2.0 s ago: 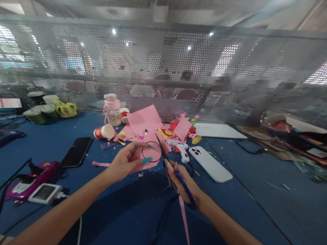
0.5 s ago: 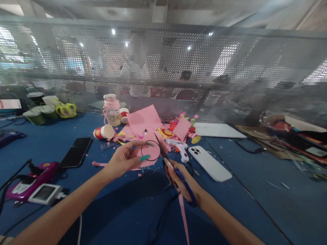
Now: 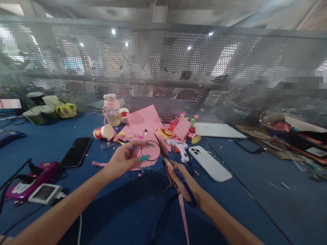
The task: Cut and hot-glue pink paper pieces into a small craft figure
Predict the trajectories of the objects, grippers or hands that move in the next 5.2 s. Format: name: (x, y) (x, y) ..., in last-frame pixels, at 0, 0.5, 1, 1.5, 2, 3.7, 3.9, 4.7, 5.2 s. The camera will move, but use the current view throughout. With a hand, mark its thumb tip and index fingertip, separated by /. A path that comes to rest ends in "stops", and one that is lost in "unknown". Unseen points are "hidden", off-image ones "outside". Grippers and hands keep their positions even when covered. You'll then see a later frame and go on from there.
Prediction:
blue-handled scissors: (169, 163) (169, 163) (169, 164) (170, 164) (170, 164) (168, 160) (169, 161) (157, 165) (161, 165)
pink paper with drawn black circle: (147, 152) (146, 152) (146, 153) (146, 154) (145, 154) (146, 145) (148, 137) (134, 144) (137, 147)
left hand: (145, 158)/(146, 144) (144, 157)/(146, 144) (142, 157)/(146, 145) (143, 157)/(147, 144) (143, 157)/(147, 145) (140, 155)/(139, 139) (139, 159)/(133, 128) (138, 146)/(137, 149) (143, 150)/(145, 163)
right hand: (165, 163)/(169, 174) (163, 162)/(168, 174) (165, 164)/(169, 176) (164, 165)/(170, 176) (163, 164)/(165, 175) (168, 159)/(164, 171) (171, 157)/(162, 169) (157, 167)/(156, 179) (162, 167)/(157, 177)

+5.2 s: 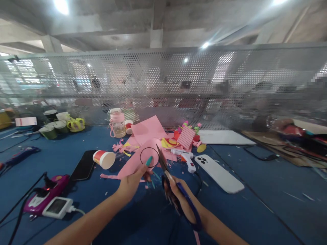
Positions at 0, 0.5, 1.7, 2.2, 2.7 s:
pink paper with drawn black circle: (144, 158) (148, 160) (151, 163) (151, 162) (151, 160)
left hand: (150, 160)/(153, 174) (155, 164)/(153, 178) (153, 165)/(157, 180) (154, 165)/(156, 180) (153, 164)/(152, 175)
right hand: (169, 177)/(166, 188) (170, 176)/(168, 189) (173, 177)/(171, 189) (172, 175)/(173, 189) (171, 174)/(174, 189)

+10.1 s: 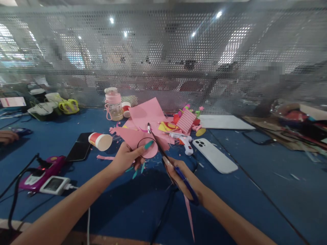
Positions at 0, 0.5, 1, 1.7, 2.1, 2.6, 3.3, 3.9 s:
left hand: (152, 147)/(144, 157) (152, 149)/(144, 155) (151, 150)/(144, 153) (151, 146)/(148, 158) (152, 147)/(147, 161) (151, 147)/(146, 158) (149, 144)/(145, 148) (151, 145)/(145, 152)

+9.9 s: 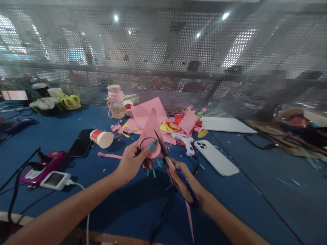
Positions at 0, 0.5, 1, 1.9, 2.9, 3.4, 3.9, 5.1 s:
left hand: (156, 146)/(150, 153) (157, 146)/(147, 154) (156, 146)/(147, 155) (156, 145)/(148, 151) (155, 143)/(149, 144) (156, 144)/(148, 150) (157, 144)/(148, 150) (153, 142)/(146, 148)
right hand: (167, 162)/(169, 174) (165, 160)/(169, 175) (165, 160)/(169, 174) (165, 162)/(169, 175) (165, 160)/(166, 174) (166, 160)/(170, 174) (164, 159)/(167, 173) (164, 161)/(161, 171)

